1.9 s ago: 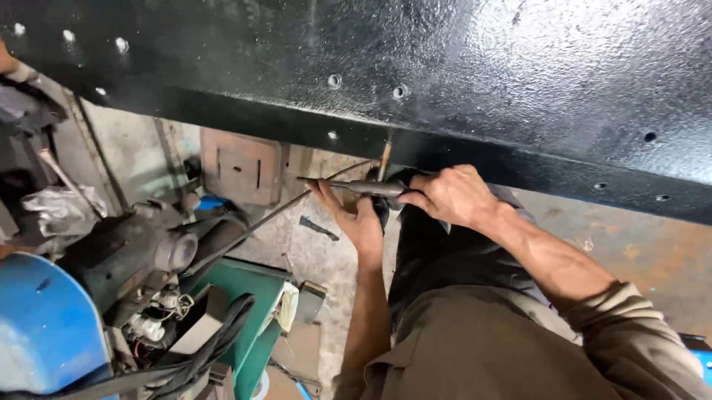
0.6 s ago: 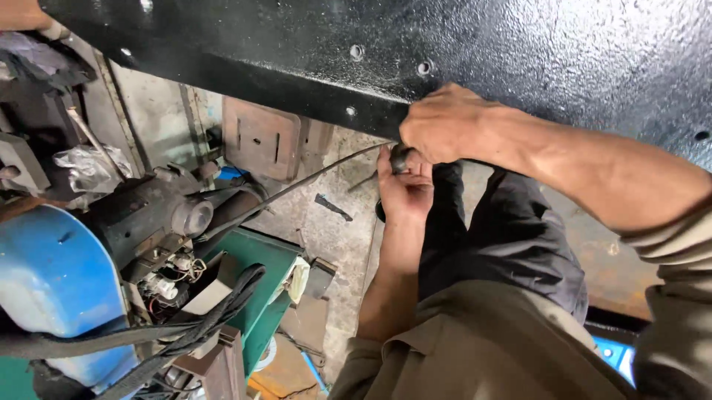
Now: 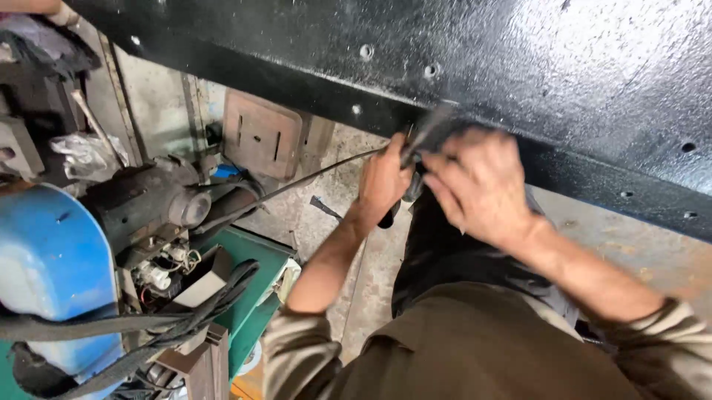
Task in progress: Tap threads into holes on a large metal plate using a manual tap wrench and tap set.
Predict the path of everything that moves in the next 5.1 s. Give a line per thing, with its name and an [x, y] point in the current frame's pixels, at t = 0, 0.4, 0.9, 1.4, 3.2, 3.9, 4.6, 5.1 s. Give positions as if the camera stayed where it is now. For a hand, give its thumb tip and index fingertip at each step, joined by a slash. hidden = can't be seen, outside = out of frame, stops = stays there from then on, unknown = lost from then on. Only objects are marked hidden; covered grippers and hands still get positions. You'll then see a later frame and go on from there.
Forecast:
metal tap wrench with tap: [409, 153] [399, 170] [404, 165] [399, 162] [406, 173] [404, 162] [411, 159] [417, 165]
left hand: [407, 157]/[400, 139] [370, 162]/[329, 147] [473, 190]/[466, 179] [344, 171]/[339, 164] [329, 161]/[335, 152] [329, 168]/[326, 154] [403, 192]/[403, 184] [437, 100]/[427, 80]
right hand: [419, 175]/[423, 159] [427, 185]/[453, 185] [441, 215]/[444, 199] [473, 164]/[488, 161] [435, 204]/[453, 194] [429, 159]/[447, 136] [407, 237]/[411, 219] [405, 200]/[401, 207]

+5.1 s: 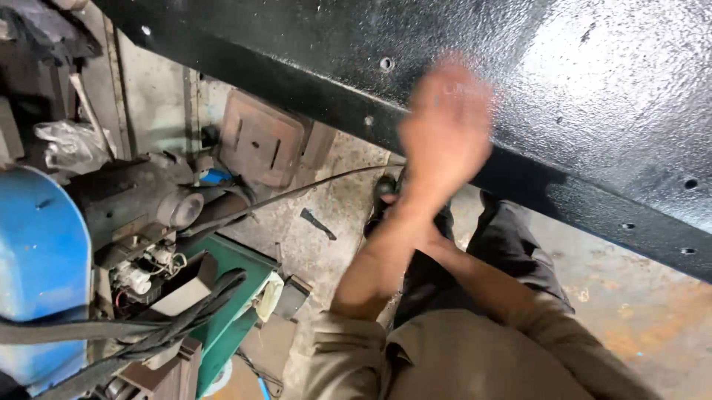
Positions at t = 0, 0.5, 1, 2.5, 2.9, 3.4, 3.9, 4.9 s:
metal tap wrench with tap: [425, 175] [426, 180] [430, 169] [389, 164] [417, 147] [413, 165] [390, 159] [406, 168]
left hand: [471, 103]/[460, 82] [428, 235]/[418, 237] [577, 139]/[560, 118] [367, 149]/[399, 152] [422, 153]/[442, 147] [416, 174]/[401, 153] [375, 154]/[409, 146] [402, 158]/[387, 147]
right hand: [412, 209]/[406, 216] [477, 289]/[473, 267] [514, 218]/[496, 225] [428, 234]/[425, 205] [406, 164]/[436, 160] [471, 165]/[471, 151] [463, 191]/[459, 177] [483, 194]/[471, 190]

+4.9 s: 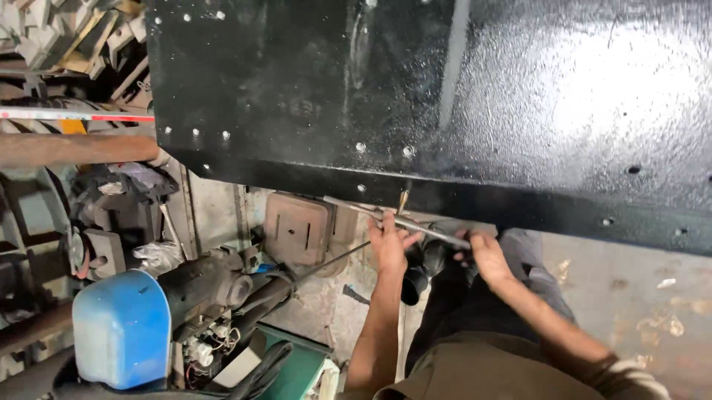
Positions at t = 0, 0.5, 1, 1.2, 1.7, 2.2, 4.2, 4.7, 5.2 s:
metal tap wrench with tap: [397, 221] [400, 220] [380, 213] [393, 221] [395, 215] [388, 213] [399, 214] [391, 223] [399, 223]
left hand: [389, 213]/[379, 209] [384, 223]/[405, 230] [406, 239]/[376, 222] [412, 240]/[392, 214] [375, 219]/[398, 211] [386, 231]/[379, 231] [376, 222]/[398, 224] [362, 213]/[392, 212] [401, 225]/[392, 207]
right hand: [468, 227]/[460, 228] [427, 240]/[429, 216] [375, 213]/[374, 203] [391, 203]/[389, 195] [479, 227]/[473, 219] [385, 218]/[397, 205] [516, 262]/[513, 240] [427, 245]/[436, 223] [412, 229]/[418, 206]

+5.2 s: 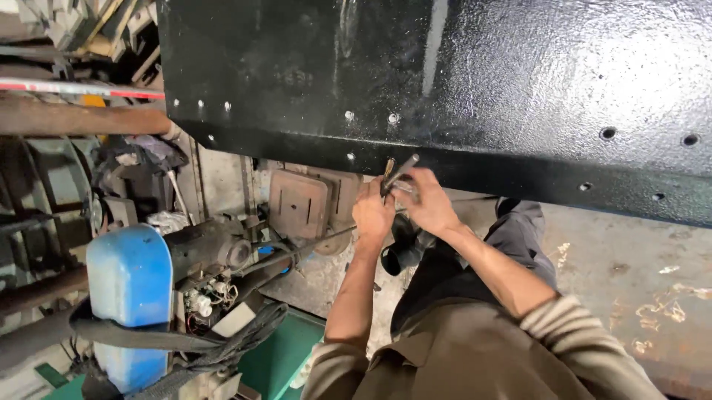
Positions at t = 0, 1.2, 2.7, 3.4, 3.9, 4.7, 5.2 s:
metal tap wrench with tap: [385, 187] [534, 238] [652, 240] [683, 236] [691, 232] [634, 229] [667, 242]
left hand: [388, 190]/[380, 172] [516, 223]/[530, 230] [500, 113]/[484, 79] [499, 112]/[486, 77] [598, 246]/[602, 218] [416, 264]/[404, 262] [464, 261]/[459, 260]
right hand: [396, 192]/[403, 169] [532, 225]/[533, 214] [661, 237]/[668, 223] [660, 207]/[660, 216] [664, 204]/[662, 211] [644, 233]/[655, 202] [650, 211]/[643, 214]

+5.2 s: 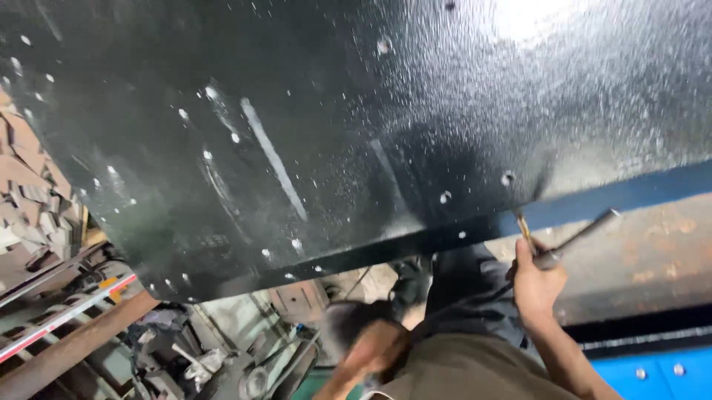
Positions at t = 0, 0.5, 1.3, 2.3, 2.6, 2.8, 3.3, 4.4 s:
metal tap wrench with tap: [544, 261] [542, 262] [524, 256] [534, 243] [548, 249] [535, 249] [528, 232] [523, 241]
left hand: [401, 343]/[399, 342] [557, 151]/[580, 108] [546, 149]/[569, 107] [552, 138]/[581, 103] [586, 177]/[627, 148] [672, 268]/[674, 260] [510, 205]/[496, 197] [591, 169]/[587, 182]
right hand: [517, 240]/[519, 238] [529, 244]/[521, 246] [514, 233]/[508, 241] [545, 224]/[508, 229] [560, 246]/[548, 243] [556, 248]/[544, 237] [536, 256]/[544, 280] [396, 208]/[392, 218]

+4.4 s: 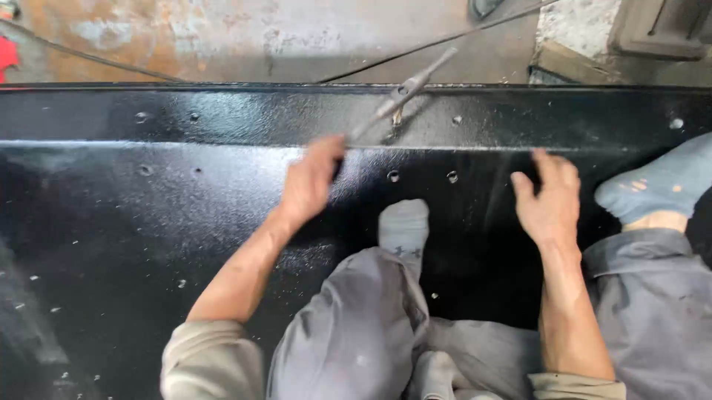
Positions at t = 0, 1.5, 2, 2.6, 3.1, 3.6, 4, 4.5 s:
metal tap wrench with tap: [402, 92] [400, 105] [372, 96] [399, 98] [373, 97] [404, 96] [381, 95] [401, 114]
left hand: [331, 160]/[334, 142] [503, 166]/[483, 154] [356, 40]/[347, 31] [362, 188]/[375, 172] [336, 51]/[336, 41] [491, 132]/[497, 101] [359, 64]/[335, 76] [446, 187]/[434, 148]
right hand: [509, 182]/[521, 163] [496, 200]/[540, 179] [493, 195]/[538, 175] [500, 197]/[541, 176] [494, 196]/[534, 177] [498, 194]/[539, 176] [496, 194]/[534, 175] [567, 218]/[595, 199]

